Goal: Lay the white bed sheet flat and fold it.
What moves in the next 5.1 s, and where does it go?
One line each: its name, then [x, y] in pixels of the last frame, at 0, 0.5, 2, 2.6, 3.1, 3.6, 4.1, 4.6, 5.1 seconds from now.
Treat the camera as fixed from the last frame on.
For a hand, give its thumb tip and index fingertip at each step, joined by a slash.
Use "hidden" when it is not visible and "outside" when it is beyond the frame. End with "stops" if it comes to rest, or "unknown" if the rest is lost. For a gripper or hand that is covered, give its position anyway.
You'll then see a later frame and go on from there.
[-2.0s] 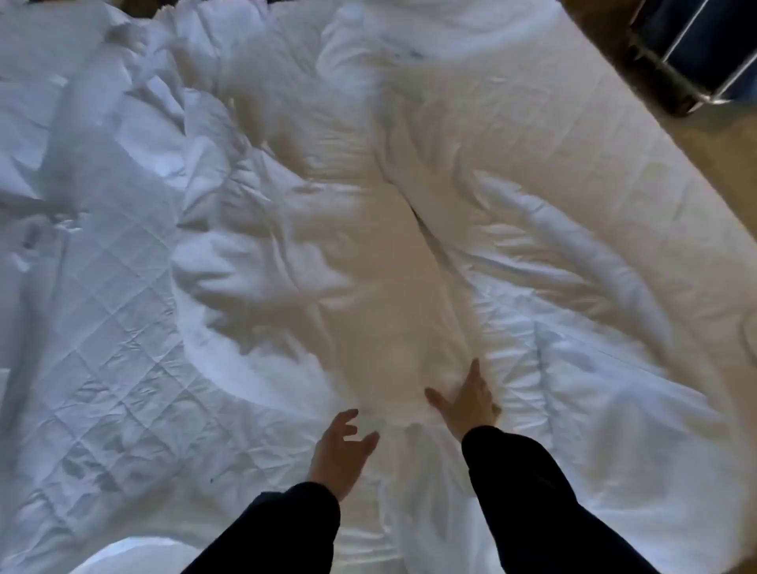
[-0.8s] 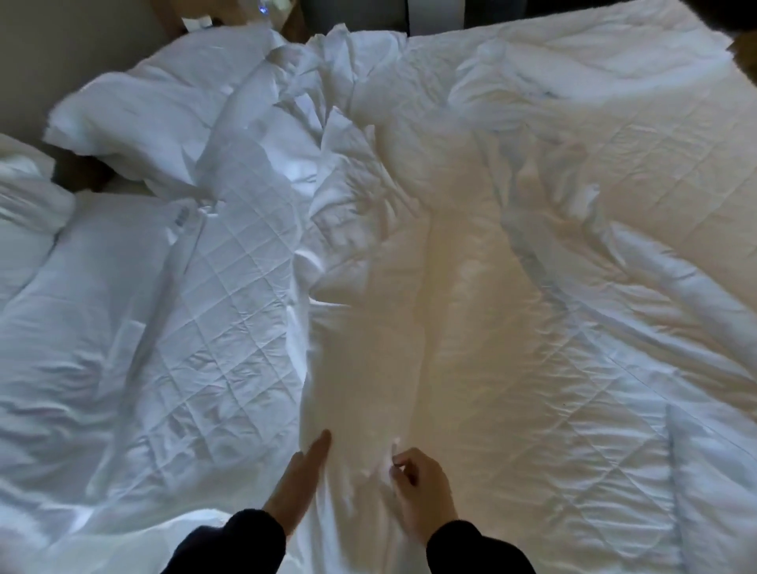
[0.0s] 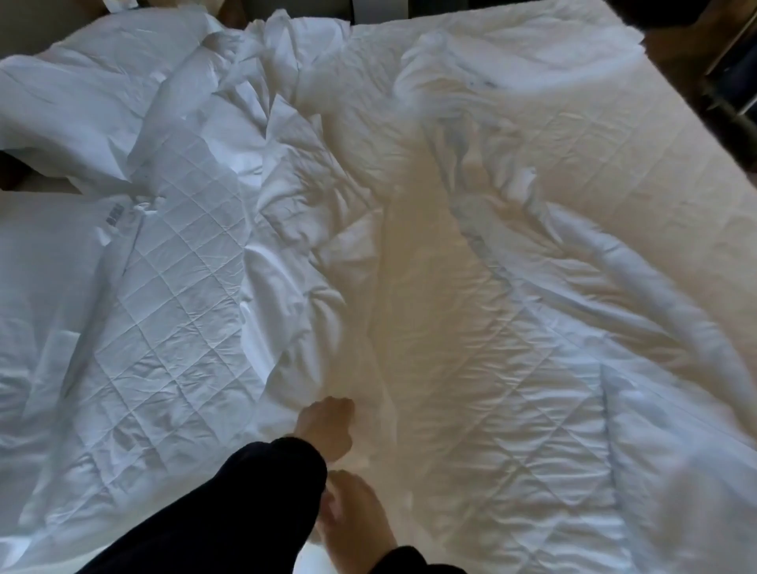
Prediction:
white bed sheet: [313, 290] [346, 315] [458, 400] [456, 425] [453, 466] [439, 473] [425, 556] [376, 553] [394, 514]
left hand: [342, 421]/[349, 411] [385, 383]/[399, 378] [393, 564]/[437, 520] [407, 525]/[442, 524] outside outside outside outside outside/[367, 567]
right hand: [315, 484]/[312, 473] [452, 413]/[456, 424] outside outside outside outside outside outside outside

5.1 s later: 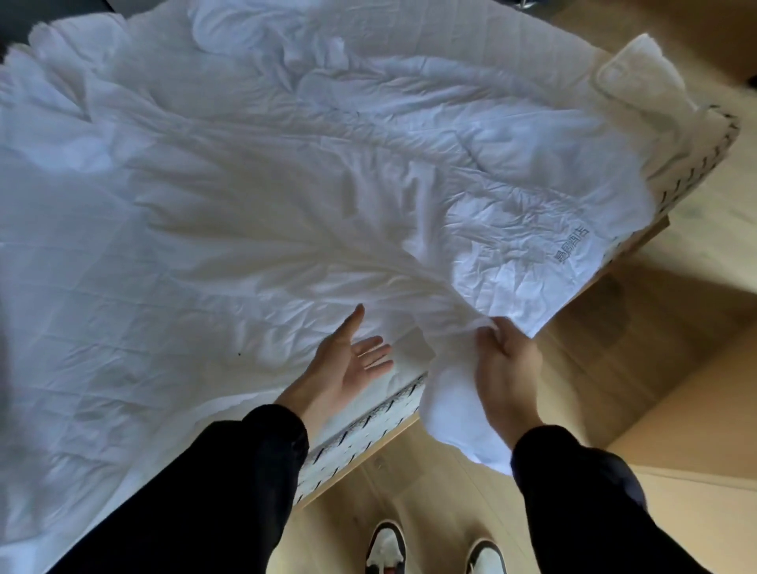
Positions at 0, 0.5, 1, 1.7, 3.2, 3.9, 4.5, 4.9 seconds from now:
white bed sheet: [337, 213] [336, 223] [330, 267] [319, 276] [243, 204] [176, 209] [163, 209] [143, 173]
left hand: [368, 310]/[362, 323] [360, 314]/[368, 305] [240, 375]/[232, 377] [208, 393]/[224, 413] [208, 235]/[203, 265] [103, 225]/[100, 250] [128, 226]/[128, 224] [102, 174]/[107, 185]
right hand: [485, 329]/[471, 331] [401, 363]/[419, 328] [348, 464]/[321, 445] [357, 447]/[348, 415] [256, 240]/[259, 218] [205, 231]/[215, 226] [184, 250]/[180, 226] [122, 177]/[151, 188]

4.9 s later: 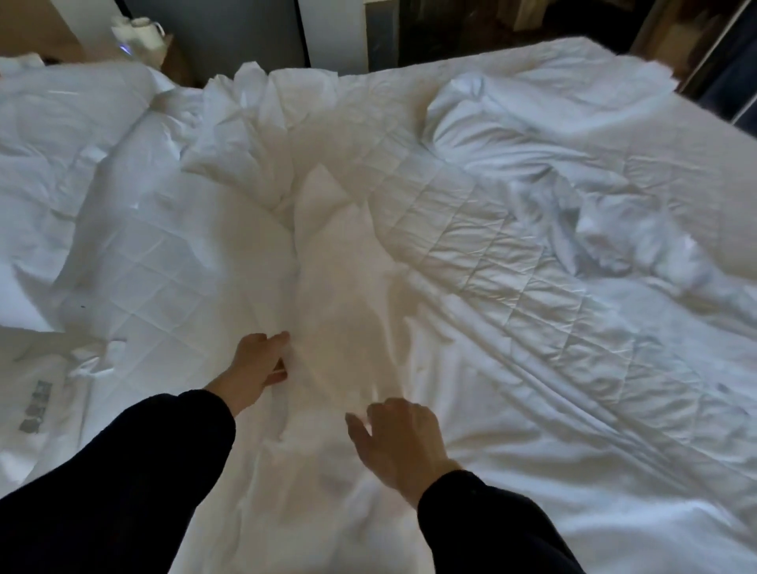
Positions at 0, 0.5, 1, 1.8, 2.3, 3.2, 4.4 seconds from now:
white bed sheet: [355, 367] [287, 317] [278, 321] [290, 307] [345, 325] outside outside
left hand: [291, 336]/[287, 346] [157, 319]/[162, 336] [185, 348]/[155, 353] [335, 337]/[330, 300] [388, 351]/[382, 330] outside outside
right hand: [345, 411]/[370, 415] [336, 340]/[352, 312] [375, 306]/[402, 281] [457, 299]/[461, 288] [507, 397]/[506, 358] outside outside

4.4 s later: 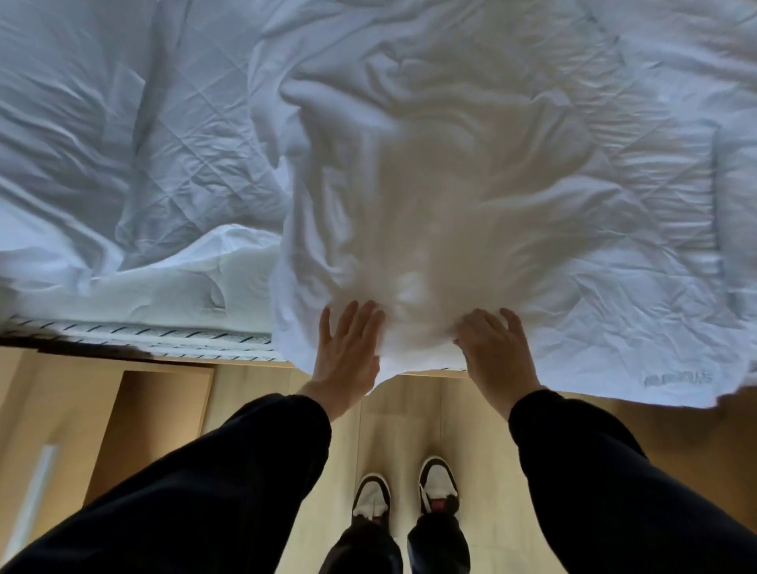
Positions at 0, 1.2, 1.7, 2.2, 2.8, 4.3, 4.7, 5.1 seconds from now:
white bed sheet: [438, 166] [407, 164] [415, 143] [368, 47] outside [387, 33] [338, 62] [298, 56]
left hand: [372, 367]/[374, 316] [298, 366]/[313, 352] [348, 390]/[313, 346] [336, 399]/[348, 371] [270, 150]/[275, 154] [327, 247]/[322, 230] [253, 325]/[255, 315] [225, 311]/[225, 302]
right hand: [476, 349]/[464, 337] [473, 344]/[462, 328] [368, 453]/[384, 365] [367, 436]/[386, 330] [598, 277]/[594, 247] [480, 200]/[466, 200] [418, 279]/[424, 281] [384, 271]/[417, 281]

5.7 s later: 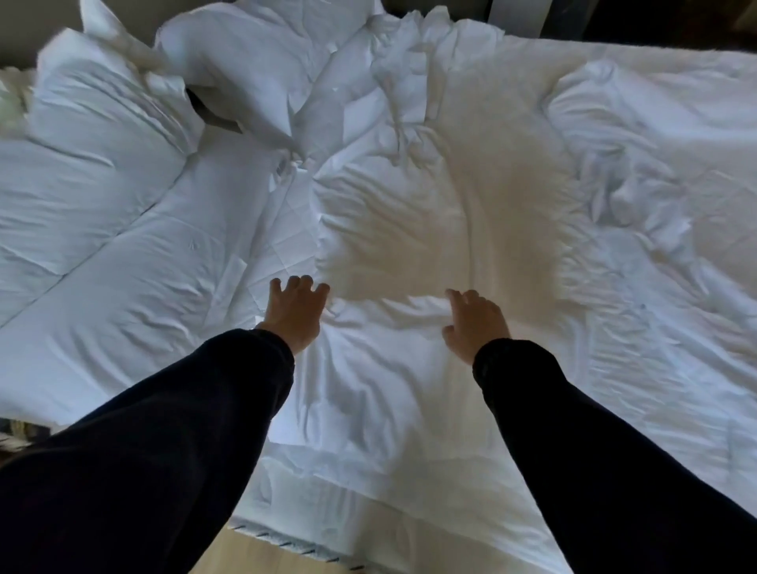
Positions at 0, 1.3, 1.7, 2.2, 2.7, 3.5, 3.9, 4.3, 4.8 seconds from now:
white bed sheet: [390, 254] [399, 325] [372, 450] [348, 458] [372, 317] [393, 320] [387, 320] [371, 382] [367, 470]
left hand: [307, 307]/[321, 285] [336, 470]/[362, 429] outside outside [309, 367]/[310, 360] [321, 442]/[345, 384] [309, 423]/[344, 393] [272, 506]/[321, 468] outside/[300, 572]
right hand: [451, 322]/[452, 291] [451, 467]/[440, 455] outside outside [429, 395]/[435, 370] [409, 440]/[399, 390] [413, 424]/[405, 406] [395, 520]/[389, 498] outside

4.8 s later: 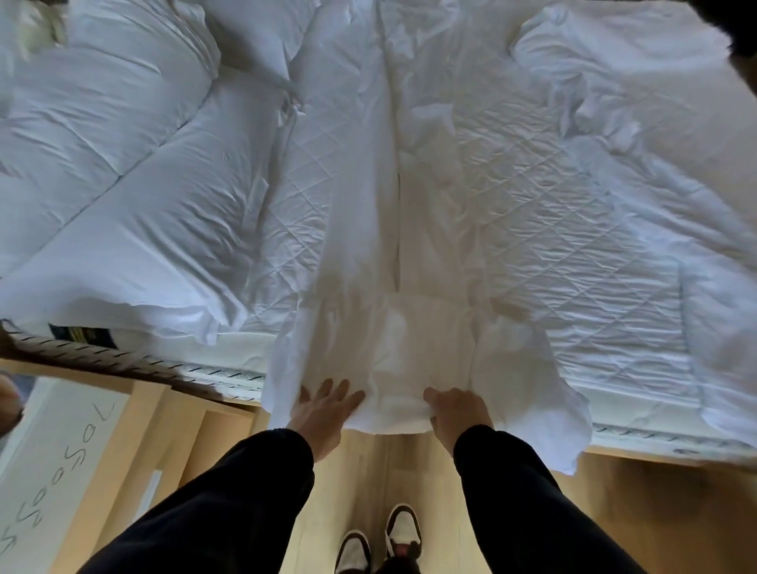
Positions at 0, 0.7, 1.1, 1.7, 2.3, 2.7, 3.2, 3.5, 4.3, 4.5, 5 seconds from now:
white bed sheet: [408, 296] [399, 207] [398, 185] [414, 220] [412, 224] [415, 211] [411, 278] [411, 266] [432, 184] [432, 184] [424, 206]
left hand: [325, 416]/[361, 384] [345, 255]/[345, 248] [351, 219]/[358, 191] [376, 279]/[370, 252] [376, 314]/[384, 264] [360, 282]/[385, 256] [358, 365]/[385, 340] [362, 361]/[382, 349] [389, 244]/[378, 228] [400, 246]/[392, 226] [401, 259]/[395, 233]
right hand: [439, 406]/[429, 395] [433, 271]/[436, 266] [423, 239]/[430, 214] [417, 294]/[427, 257] [435, 312]/[427, 270] [445, 277]/[430, 267] [463, 368]/[446, 362] [458, 365]/[446, 361] [435, 266]/[434, 244] [427, 261]/[428, 238] [417, 267]/[430, 248]

